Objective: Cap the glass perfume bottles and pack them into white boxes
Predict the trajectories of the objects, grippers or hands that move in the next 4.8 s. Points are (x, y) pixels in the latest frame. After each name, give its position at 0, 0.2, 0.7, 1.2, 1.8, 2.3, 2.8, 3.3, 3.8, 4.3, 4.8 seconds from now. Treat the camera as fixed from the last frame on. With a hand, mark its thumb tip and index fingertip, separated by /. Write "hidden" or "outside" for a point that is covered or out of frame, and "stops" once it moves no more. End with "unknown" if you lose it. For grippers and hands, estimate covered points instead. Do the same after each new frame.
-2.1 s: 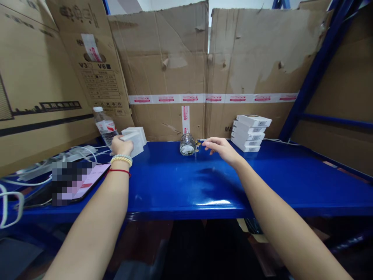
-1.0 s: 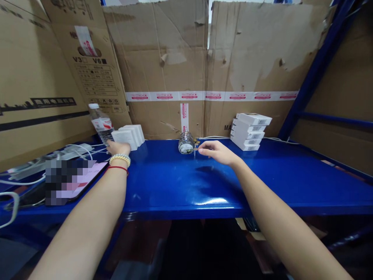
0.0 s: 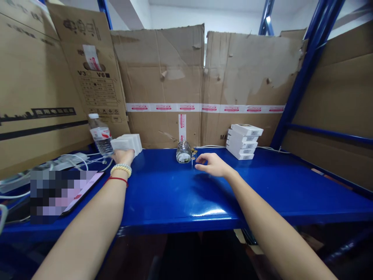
white box with picture label: (247, 129) (247, 129) (247, 129) (212, 117) (156, 134) (159, 150) stops
right hand: (196, 166)/(196, 165) (204, 156)/(202, 155) (244, 133)/(263, 127) (216, 130)/(231, 119) (193, 165)/(193, 154) (193, 168)/(193, 159) (194, 168)/(193, 156) (191, 168)/(192, 153) (187, 169)/(190, 152) (187, 165)/(189, 149) (184, 173)/(185, 151)

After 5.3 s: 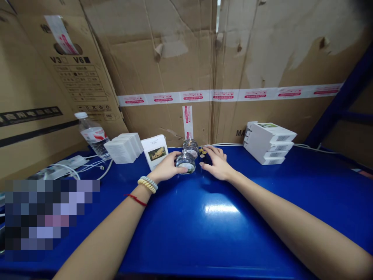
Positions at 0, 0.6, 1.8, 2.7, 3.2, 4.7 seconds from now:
glass perfume bottle: (190, 145) (190, 145) (190, 145) (191, 145) (191, 145) (196, 186)
gold bottle cap: hidden hidden hidden (213, 156) (216, 165) (216, 184)
left hand: (188, 171)/(184, 153) (191, 168)/(188, 146) (177, 145)/(183, 133) (188, 148)/(189, 144) (188, 146)/(189, 144) (188, 172)/(191, 162)
right hand: (201, 164)/(201, 148) (192, 174)/(194, 151) (203, 154)/(198, 149) (214, 161)/(211, 157) (220, 170)/(216, 168) (218, 181)/(212, 172)

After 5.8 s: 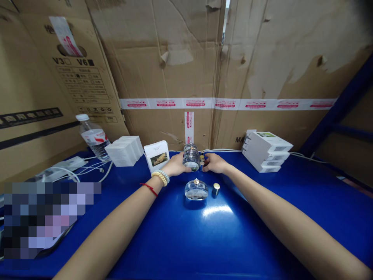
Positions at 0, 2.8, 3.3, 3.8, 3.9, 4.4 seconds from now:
left hand: (192, 171)/(189, 156) (174, 192)/(173, 190) (160, 170)/(160, 172) (141, 152)/(133, 141) (139, 148)/(129, 137) (155, 159)/(141, 147)

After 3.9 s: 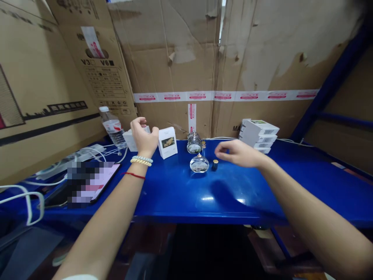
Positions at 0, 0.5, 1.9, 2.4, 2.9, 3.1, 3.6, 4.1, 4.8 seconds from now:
white box with picture label: (167, 142) (167, 142) (176, 146) (174, 147) (172, 148) stops
left hand: (154, 129)/(146, 120) (165, 141)/(153, 132) (177, 154)/(171, 133) unknown
right hand: (218, 156)/(219, 159) (206, 165)/(206, 158) (210, 167)/(208, 156) (206, 165)/(206, 159) (208, 166)/(206, 157) (213, 168)/(209, 154) (219, 157)/(219, 154) (210, 167)/(209, 159) (211, 155)/(209, 156)

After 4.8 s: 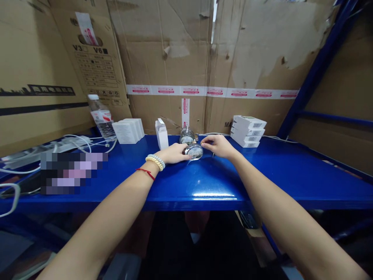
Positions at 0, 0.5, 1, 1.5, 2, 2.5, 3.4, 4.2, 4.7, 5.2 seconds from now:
left hand: (193, 157)/(188, 154) (197, 148)/(196, 132) (198, 142)/(201, 140) (198, 140)/(201, 142) (196, 154)/(192, 146) (202, 161)/(189, 158) (202, 158)/(191, 157) (202, 154)/(196, 153) (202, 154)/(196, 153) (201, 155)/(194, 147)
right hand: (202, 145)/(201, 146) (200, 143)/(201, 147) (200, 140)/(199, 143) (199, 145)/(196, 139) (198, 142)/(197, 139) (199, 142)/(198, 140) (201, 146)/(200, 143) (205, 149)/(204, 142) (208, 146)/(202, 144) (209, 139)/(205, 134)

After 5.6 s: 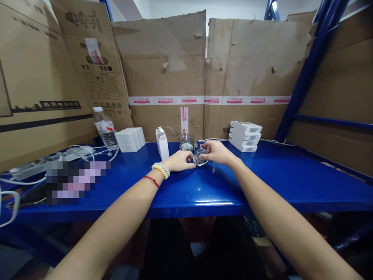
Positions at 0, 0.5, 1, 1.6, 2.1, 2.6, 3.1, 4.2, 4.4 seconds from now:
white box with picture label: (162, 144) (162, 144) (162, 144) (162, 144) (162, 144) (162, 144) (162, 144) (194, 149) (195, 150)
gold bottle cap: (212, 157) (212, 157) (213, 157) (204, 138) (203, 141) (200, 145) (206, 143) hidden hidden
left hand: (196, 166)/(193, 162) (178, 141)/(180, 140) (195, 164)/(195, 150) (201, 164)/(198, 143) (200, 164)/(198, 143) (199, 162)/(196, 143) (169, 137)/(156, 120) (200, 159)/(190, 139) (201, 158)/(190, 136)
right hand: (199, 157)/(201, 150) (201, 156)/(200, 145) (212, 158)/(210, 151) (206, 140)/(207, 136) (204, 142)/(204, 138) (202, 161)/(199, 142) (211, 156)/(206, 137) (206, 140)/(206, 138) (207, 143)/(202, 139)

